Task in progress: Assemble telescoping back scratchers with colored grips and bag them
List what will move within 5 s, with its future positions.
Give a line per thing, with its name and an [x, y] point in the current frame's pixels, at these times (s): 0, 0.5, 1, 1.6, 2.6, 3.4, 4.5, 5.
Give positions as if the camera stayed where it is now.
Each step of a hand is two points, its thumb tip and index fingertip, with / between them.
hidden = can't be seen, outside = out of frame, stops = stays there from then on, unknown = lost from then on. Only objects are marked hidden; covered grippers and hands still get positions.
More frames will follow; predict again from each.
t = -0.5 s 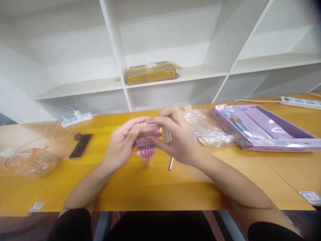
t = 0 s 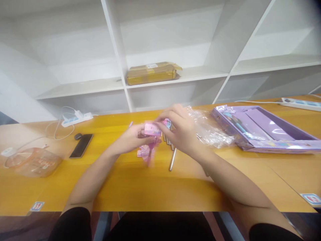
pink back scratcher in clear bag with pink label: [151, 145] [146, 145] [149, 141] [149, 141] [152, 143] [153, 143] hidden [242, 120]
left hand: [157, 139]/[158, 134] [151, 130]/[154, 125] [149, 126]/[153, 122] [149, 123]/[148, 124] [146, 125]/[147, 124] [144, 124]/[145, 122] [139, 125]/[143, 124] [129, 122]/[131, 121]
right hand: [157, 121]/[156, 124] [155, 126]/[152, 127] [156, 123]/[153, 124] [149, 123]/[154, 124] [149, 124]/[151, 127] [151, 145]/[150, 142] unknown

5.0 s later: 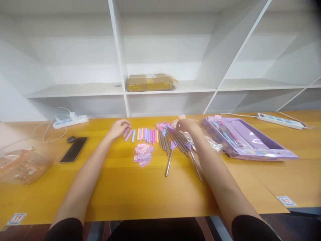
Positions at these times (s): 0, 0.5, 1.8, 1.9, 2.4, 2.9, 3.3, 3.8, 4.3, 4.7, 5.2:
purple grip sleeve: [126, 133] [130, 130] [150, 111] [158, 112] [165, 110] [164, 110] [150, 110] [155, 112] [170, 117] [178, 118] [184, 120]
telescoping metal back scratcher with purple claw: hidden hidden [181, 104] [178, 106] [174, 107] [173, 108] [168, 107] [167, 112] [167, 117] [164, 121] [164, 122]
left hand: [127, 126]/[130, 125] [127, 132]/[125, 130] [128, 117]/[132, 116] [130, 118]/[134, 118] [130, 118]/[135, 117] [132, 117]/[134, 116] [129, 115]/[130, 115] [129, 118]/[130, 117] [139, 123]/[140, 122] [143, 125]/[147, 123] [144, 127]/[150, 124]

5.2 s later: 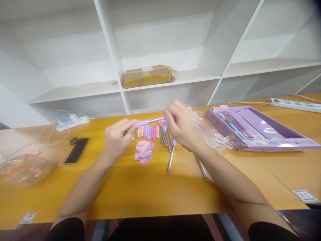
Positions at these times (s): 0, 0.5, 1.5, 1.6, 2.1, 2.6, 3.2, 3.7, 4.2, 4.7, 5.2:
purple grip sleeve: [138, 125] [128, 121] [106, 128] [107, 129] [46, 111] [71, 110] [76, 109] [72, 110] [89, 111] [121, 122] [126, 123]
telescoping metal back scratcher with purple claw: [157, 119] [149, 117] [142, 125] [142, 124] [157, 94] [157, 95] [158, 95] [154, 97] [155, 100] [142, 124] [145, 123]
left hand: [138, 126]/[144, 122] [129, 122]/[130, 120] [129, 128]/[130, 133] [128, 128]/[130, 132] [80, 112]/[75, 116] [75, 108]/[72, 114] [78, 112]/[76, 114] [70, 111]/[71, 116] [84, 113]/[85, 117] [124, 123]/[126, 130] [127, 126]/[129, 129]
right hand: [166, 111]/[169, 121] [165, 114]/[159, 113] [148, 128]/[152, 128] [149, 126]/[153, 127] [226, 81]/[222, 87] [232, 87]/[226, 87] [231, 90]/[222, 87] [223, 87]/[215, 89] [209, 89]/[206, 90] [153, 125]/[151, 126] [160, 123]/[154, 125]

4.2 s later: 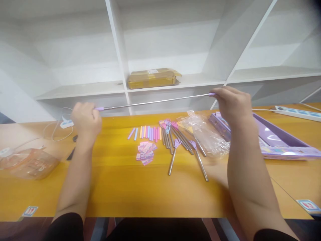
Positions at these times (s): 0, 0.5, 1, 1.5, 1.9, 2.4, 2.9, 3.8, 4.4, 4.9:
purple grip sleeve: [95, 109] [126, 121] [131, 122] [130, 124] [130, 124] [130, 123] [114, 122] [67, 110] stops
telescoping metal back scratcher with purple claw: [160, 101] [147, 125] [150, 124] [148, 126] [148, 126] [150, 125] [146, 127] [161, 100] stops
left hand: [90, 111]/[92, 115] [129, 123]/[130, 129] [132, 126]/[134, 128] [130, 126]/[130, 131] [131, 127]/[130, 131] [135, 126]/[131, 130] [133, 129]/[135, 132] [88, 111]/[85, 114] [87, 110]/[87, 111] [88, 111]/[88, 111]
right hand: [214, 93]/[211, 94] [157, 125]/[155, 127] [165, 124]/[159, 126] [164, 126]/[158, 128] [164, 126]/[158, 128] [167, 124]/[159, 126] [164, 127]/[157, 130] [228, 93]/[222, 95] [226, 91]/[223, 91] [228, 93]/[223, 92]

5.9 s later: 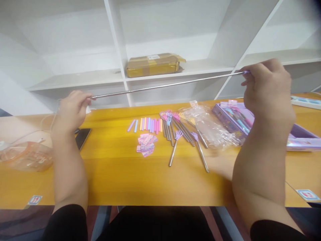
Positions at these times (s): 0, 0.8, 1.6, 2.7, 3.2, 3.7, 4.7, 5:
purple grip sleeve: [63, 100] [121, 118] [121, 115] [113, 113] [88, 107] [64, 102] [60, 103] [63, 103]
telescoping metal back scratcher with purple claw: [168, 85] [151, 113] [150, 116] [146, 117] [147, 95] [163, 89] stops
left hand: [88, 100]/[94, 100] [138, 115]/[144, 116] [141, 118]/[143, 119] [134, 118]/[140, 119] unknown
right hand: [246, 75]/[236, 73] [173, 112]/[163, 113] [157, 118]/[162, 121] [155, 119]/[161, 122] [205, 93]/[197, 93] [242, 83]/[236, 80] [234, 85]/[233, 81] [234, 85]/[233, 82]

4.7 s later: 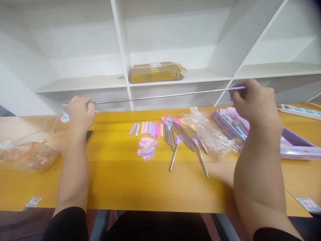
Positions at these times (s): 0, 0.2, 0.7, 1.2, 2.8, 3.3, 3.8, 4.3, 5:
purple grip sleeve: [68, 105] [71, 105] [87, 109] [90, 110] [138, 128] [138, 128] [147, 128] [153, 132] [177, 126]
telescoping metal back scratcher with purple claw: [164, 96] [164, 96] [176, 98] [171, 101] [146, 118] [143, 113] [156, 113] [168, 120] [182, 103]
empty clear plastic bag: hidden hidden hidden hidden hidden hidden [176, 112] [160, 129] [147, 115]
left hand: [90, 104]/[92, 109] [93, 106]/[95, 109] [106, 109]/[107, 113] [110, 112]/[112, 112] [141, 127]/[140, 126] [139, 123]/[143, 126] [159, 133]/[158, 127] [164, 133]/[160, 137] [152, 126]/[152, 129]
right hand: [232, 94]/[231, 91] [232, 94]/[231, 91] [243, 95]/[238, 92] [230, 97]/[227, 94] [196, 125]/[203, 124] unknown

